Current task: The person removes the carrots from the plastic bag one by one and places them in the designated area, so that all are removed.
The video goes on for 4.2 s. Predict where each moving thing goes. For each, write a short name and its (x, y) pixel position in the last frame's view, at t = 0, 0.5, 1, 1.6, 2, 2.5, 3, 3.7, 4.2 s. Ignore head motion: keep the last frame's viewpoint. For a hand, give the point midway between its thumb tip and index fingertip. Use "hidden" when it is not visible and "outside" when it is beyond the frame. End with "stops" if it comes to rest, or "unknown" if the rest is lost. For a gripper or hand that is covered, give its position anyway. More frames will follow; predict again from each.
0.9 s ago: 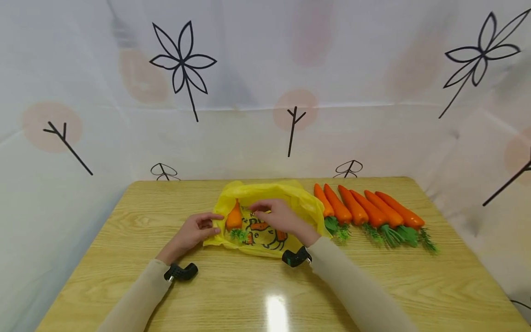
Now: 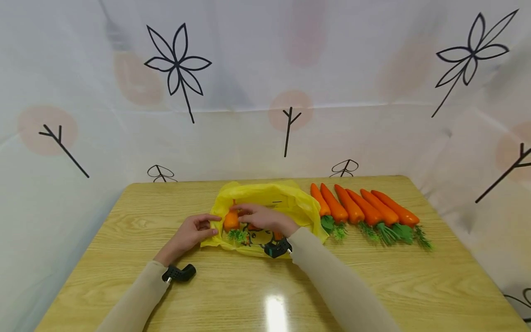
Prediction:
orange carrot with green leaves: (232, 219) (232, 220) (232, 220) (234, 221) (237, 223) (236, 226) (240, 223) (264, 216) (289, 216)
right hand: (240, 216) (235, 221) (233, 220) (238, 218) (245, 218) (239, 224) (246, 224) (275, 219) (303, 220)

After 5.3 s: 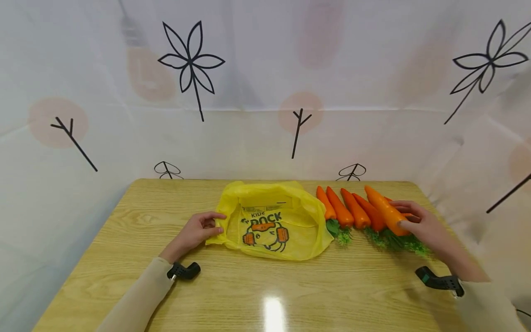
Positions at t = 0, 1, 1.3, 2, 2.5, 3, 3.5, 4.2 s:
orange carrot with green leaves: (387, 211) (424, 207) (422, 211) (418, 215) stops
left hand: (232, 225) (229, 224) (228, 224) (223, 222) (217, 221) (211, 218) stops
right hand: (402, 213) (439, 209) (438, 215) (432, 217) (441, 215) (447, 205) (444, 213) (447, 219)

